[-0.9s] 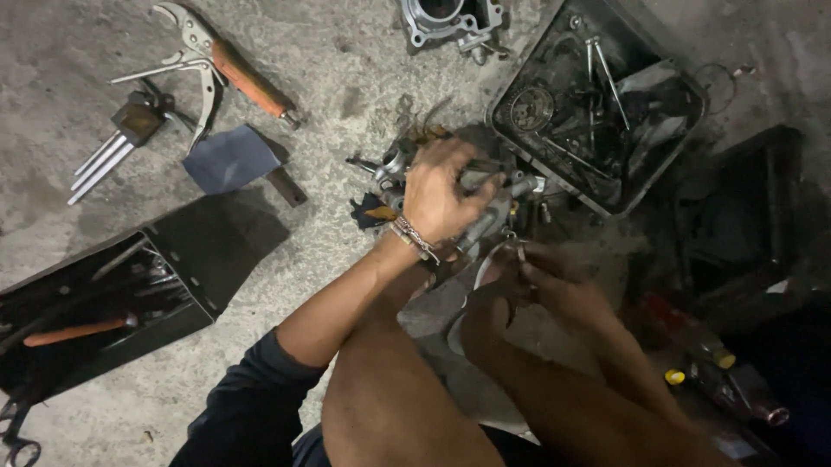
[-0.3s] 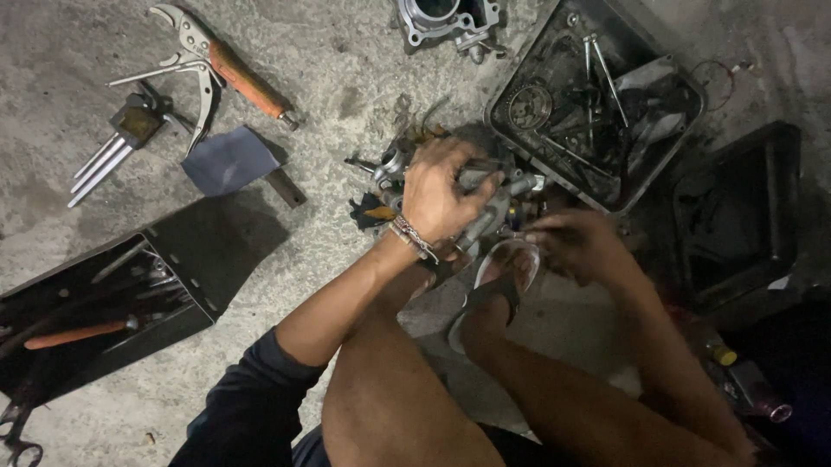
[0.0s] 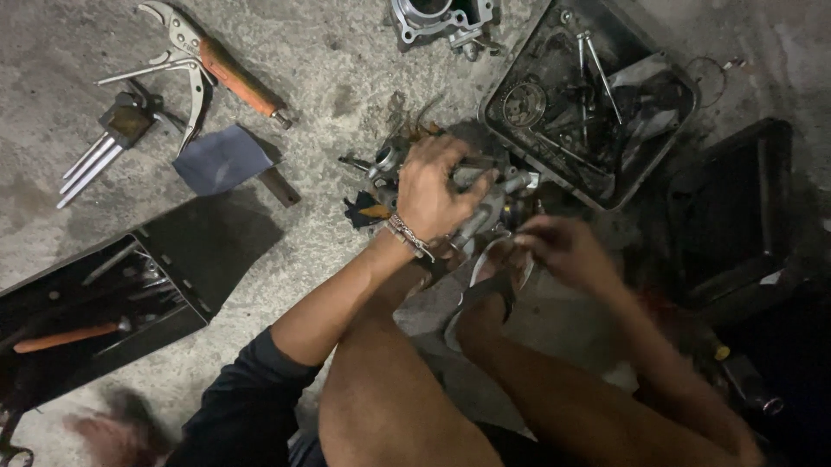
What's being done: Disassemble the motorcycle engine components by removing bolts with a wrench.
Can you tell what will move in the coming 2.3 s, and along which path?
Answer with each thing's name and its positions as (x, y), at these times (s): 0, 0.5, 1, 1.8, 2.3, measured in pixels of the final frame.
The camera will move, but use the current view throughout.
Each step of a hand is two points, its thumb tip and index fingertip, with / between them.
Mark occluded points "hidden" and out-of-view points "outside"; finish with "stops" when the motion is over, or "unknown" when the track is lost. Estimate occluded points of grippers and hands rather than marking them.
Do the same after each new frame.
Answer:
metal socket wrench: (526, 239) (516, 244) (550, 236) (469, 280) (520, 236)
right hand: (518, 240)/(516, 241) (516, 252)/(528, 254) (520, 241)/(513, 232) (491, 236)/(475, 238) (512, 240)/(512, 233)

